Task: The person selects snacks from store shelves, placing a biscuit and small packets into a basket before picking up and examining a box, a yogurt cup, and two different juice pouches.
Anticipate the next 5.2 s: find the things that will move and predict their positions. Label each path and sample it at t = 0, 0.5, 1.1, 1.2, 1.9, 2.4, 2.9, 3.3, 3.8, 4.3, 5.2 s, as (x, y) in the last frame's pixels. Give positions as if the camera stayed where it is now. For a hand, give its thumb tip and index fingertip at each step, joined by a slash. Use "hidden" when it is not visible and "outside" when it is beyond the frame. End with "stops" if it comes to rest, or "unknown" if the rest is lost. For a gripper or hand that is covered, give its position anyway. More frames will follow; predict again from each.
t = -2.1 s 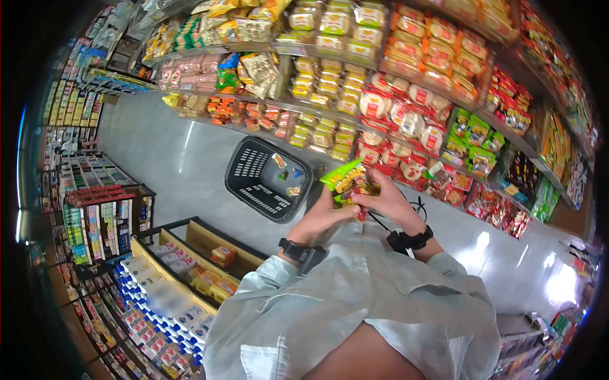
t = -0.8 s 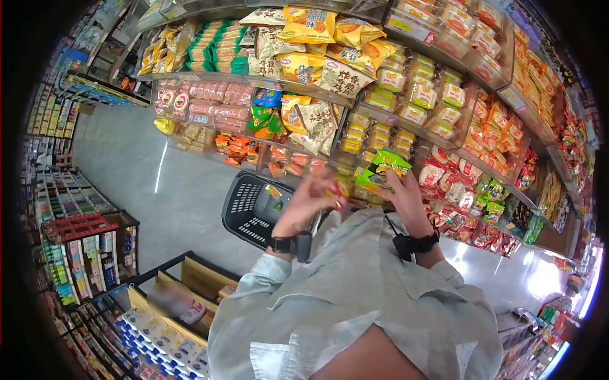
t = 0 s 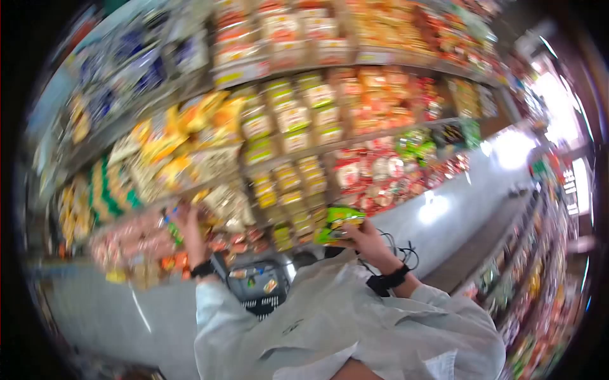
green snack bag: (340, 224) (372, 232) (443, 244) (449, 248) (469, 221) (453, 178) (432, 136) stops
silver-edged dark snack packet: hidden hidden hidden hidden hidden (444, 177) (449, 171) (454, 171) (460, 185) (469, 174) (469, 136)
flat orange and green snack packet: hidden hidden (447, 271) (454, 272) (468, 232) (451, 195) (459, 181) (462, 184) (458, 204) (469, 196) (481, 171)
left hand: (194, 207)/(175, 200) (292, 239)/(288, 232) (450, 262)/(445, 242) (457, 265)/(454, 245) (466, 222)/(466, 217) (446, 187)/(443, 186) (454, 180)/(451, 179) (458, 181)/(455, 179) (454, 198)/(451, 196) (466, 186)/(461, 182) (478, 166)/(473, 160)
right hand: (346, 225)/(342, 215) (387, 231)/(382, 222) (467, 247)/(459, 241) (472, 250)/(465, 245) (485, 217)/(478, 215) (469, 172)/(462, 173) (455, 150)/(446, 149) (459, 170)/(456, 173) (466, 184)/(462, 187) (473, 172)/(469, 175) (471, 142)/(469, 140)

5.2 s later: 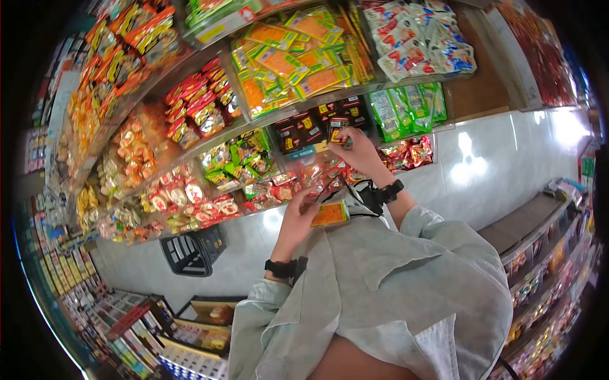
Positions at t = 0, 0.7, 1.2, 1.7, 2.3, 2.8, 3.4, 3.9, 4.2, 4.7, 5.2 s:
flat orange and green snack packet: (329, 214) (280, 233) (257, 261) (250, 249) (265, 240) (281, 180) hidden hidden hidden hidden hidden
left hand: (319, 206)/(316, 189) (270, 237)/(270, 222) (255, 265)/(254, 255) (248, 255)/(251, 256) (262, 250)/(262, 255) (273, 234)/(264, 221) (282, 255)/(275, 246) (267, 290)/(265, 283) (248, 316)/(247, 310) (236, 328)/(238, 323) (193, 326)/(195, 324)
right hand: (332, 146)/(341, 138) (292, 193)/(293, 180) (256, 252)/(256, 243) (249, 240)/(250, 231) (266, 228)/(266, 218) (298, 176)/(298, 175) (285, 204)/(279, 196) (272, 281)/(270, 269) (255, 309)/(252, 299) (229, 317)/(225, 309) (178, 306)/(177, 301)

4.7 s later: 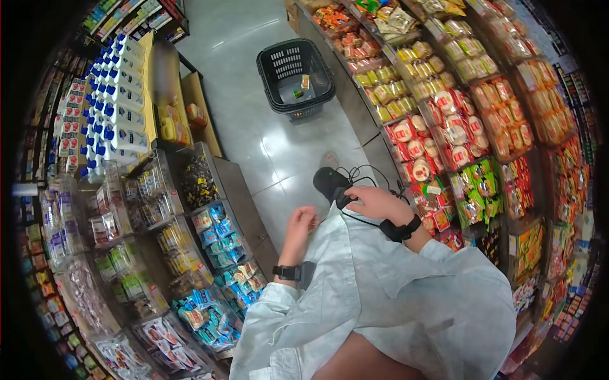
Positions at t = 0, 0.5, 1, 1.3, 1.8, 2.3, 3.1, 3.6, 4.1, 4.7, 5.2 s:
flat orange and green snack packet: (305, 82) (305, 82) (305, 82) (305, 82) (305, 82) (305, 82) (298, 97) (293, 107) (290, 108) (293, 91) (305, 94)
left hand: (310, 210)/(313, 209) (268, 116)/(271, 119) (263, 61)/(266, 65) (254, 58)/(254, 61) (259, 90)/(255, 88) (263, 84)/(262, 84) stops
right hand: (350, 207)/(348, 193) (310, 91)/(308, 85) (323, 58)/(327, 58) (308, 40)/(312, 41) (299, 62)/(299, 64) (300, 83)/(304, 85) (291, 102)/(293, 101) (294, 111)/(298, 110) (289, 112)/(294, 113) (295, 95)/(298, 93) (305, 99)/(310, 96)

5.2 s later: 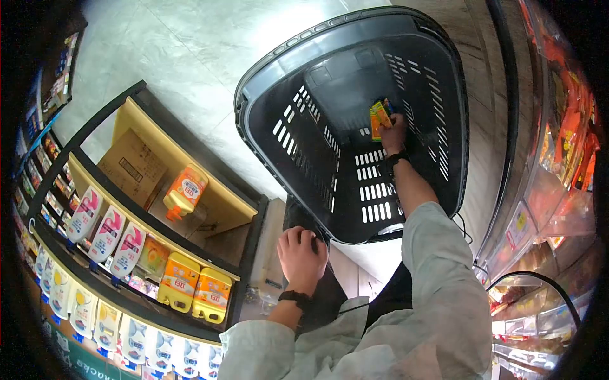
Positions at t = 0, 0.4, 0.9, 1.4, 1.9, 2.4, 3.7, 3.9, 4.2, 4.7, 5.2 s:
flat orange and green snack packet: (381, 116) (378, 115) (391, 138) outside outside outside outside outside outside outside outside
flat orange and green snack packet: (377, 124) (375, 123) (375, 141) outside outside outside outside (480, 377) (486, 376) (492, 375) outside
small blue snack packet: (387, 105) (388, 109) (407, 156) outside outside outside outside hidden hidden hidden hidden
left hand: (317, 241)/(313, 236) (318, 241)/(312, 235) (309, 240)/(304, 236) (292, 333)/(285, 310) outside outside outside unknown
right hand: (379, 125)/(389, 116) (379, 119)/(390, 109) (385, 147)/(382, 139) outside outside outside outside outside/(493, 377) outside outside/(502, 379) outside

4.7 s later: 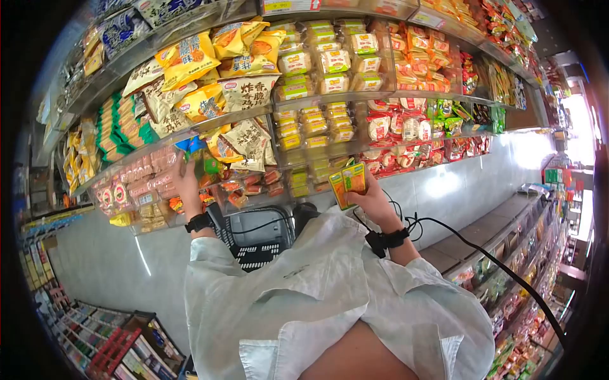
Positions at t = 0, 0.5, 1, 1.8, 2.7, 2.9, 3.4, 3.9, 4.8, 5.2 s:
flat orange and green snack packet: (355, 180) (346, 187) (339, 185) (365, 184) (431, 202) (448, 214) (492, 152) (506, 179) (505, 79) (505, 79)
flat orange and green snack packet: (341, 190) (341, 206) (338, 205) (352, 192) (434, 210) (454, 219) (509, 161) (508, 176) hidden hidden
small green snack packet: hidden (337, 177) (313, 200) (200, 157) hidden hidden hidden hidden hidden hidden
left hand: (190, 160)/(184, 153) (329, 198)/(324, 180) (320, 210)/(309, 195) (215, 169)/(191, 157) (371, 208)/(362, 187) (443, 233)/(443, 219) (491, 176)/(488, 170) (504, 182)/(501, 175) (513, 112)/(505, 99) (458, 182)/(452, 178)
right hand: (345, 196)/(349, 171) (349, 209)/(337, 185) (349, 210)/(334, 190) (358, 199)/(357, 185) (435, 216)/(433, 205) (456, 226)/(454, 214) (507, 177)/(508, 163) (510, 180)/(509, 173) (517, 97)/(514, 89) (520, 122)/(516, 117)

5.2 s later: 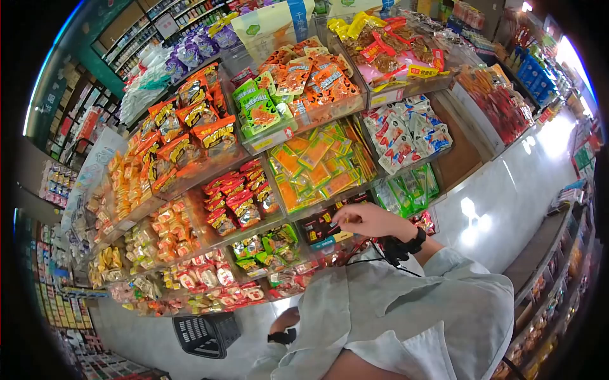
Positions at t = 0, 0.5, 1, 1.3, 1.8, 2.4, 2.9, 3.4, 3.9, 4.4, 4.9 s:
smartphone: hidden hidden hidden hidden hidden hidden hidden (285, 351) (282, 352) (273, 344) (272, 340)
left hand: (302, 316)/(301, 311) (296, 328)/(298, 320) (315, 323)/(320, 318) (324, 338)/(326, 333) (323, 366)/(325, 364) (310, 367)/(314, 358) (295, 350)/(293, 344) (289, 356)/(285, 353) (279, 359)/(287, 345) (260, 345)/(278, 336) (266, 339)/(277, 336)
right hand: (342, 226)/(336, 219) (315, 296)/(314, 288) (339, 322)/(338, 314) (384, 330)/(381, 323) (403, 338)/(399, 333) (377, 341)/(374, 335) (327, 346)/(326, 338) (340, 335)/(338, 329) (350, 330)/(347, 323) (321, 346)/(318, 335) (302, 352)/(311, 338)

